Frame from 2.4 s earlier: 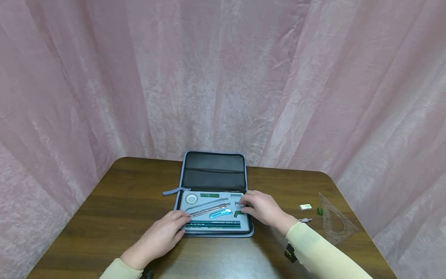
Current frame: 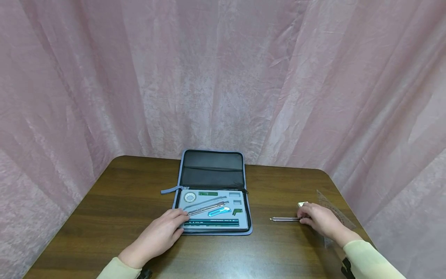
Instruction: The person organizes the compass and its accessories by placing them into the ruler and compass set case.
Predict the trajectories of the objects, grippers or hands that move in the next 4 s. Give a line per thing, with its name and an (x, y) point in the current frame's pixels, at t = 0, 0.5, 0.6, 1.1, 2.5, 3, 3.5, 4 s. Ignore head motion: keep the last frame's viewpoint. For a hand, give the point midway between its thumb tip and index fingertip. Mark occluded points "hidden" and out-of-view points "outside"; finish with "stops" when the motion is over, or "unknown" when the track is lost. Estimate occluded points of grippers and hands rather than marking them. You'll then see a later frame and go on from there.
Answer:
silver metal compass: (288, 219) (285, 213) (281, 209) (262, 201) (207, 202) (204, 203) (205, 203) hidden
right hand: (296, 220) (293, 216) (290, 213) (269, 202) (219, 197) (214, 200) (212, 200) unknown

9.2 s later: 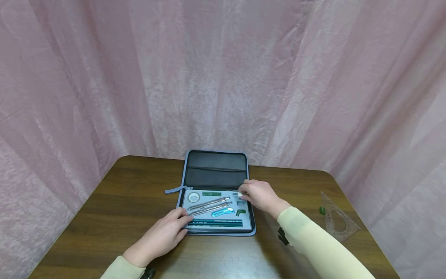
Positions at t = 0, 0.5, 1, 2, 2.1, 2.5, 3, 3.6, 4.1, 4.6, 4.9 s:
right hand: (238, 196) (234, 196) (233, 195) (244, 194) (248, 194) (265, 194) (288, 196) (305, 202) (313, 210) (315, 212) (308, 210)

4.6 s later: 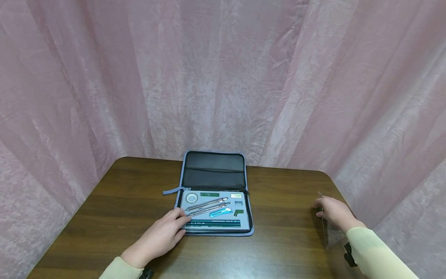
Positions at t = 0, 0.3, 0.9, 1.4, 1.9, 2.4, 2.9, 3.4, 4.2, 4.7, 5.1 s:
small green pencil sharpener: (319, 208) (313, 206) (283, 199) (264, 195) (249, 193) (244, 195) (237, 202) stops
left hand: (187, 224) (187, 224) (187, 224) (187, 225) (187, 224) (187, 224) (187, 223) (187, 223) (189, 219) (184, 185) (181, 173)
right hand: (312, 211) (306, 209) (278, 202) (260, 197) (247, 193) (242, 196) (237, 202) (236, 204) (240, 207) (243, 209) (245, 211)

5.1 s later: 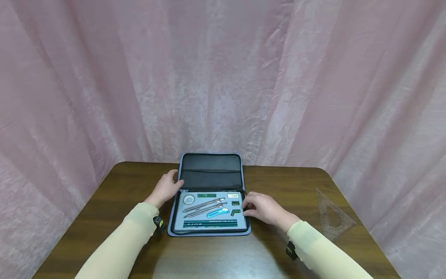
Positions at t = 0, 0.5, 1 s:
right hand: (241, 210) (266, 208) unknown

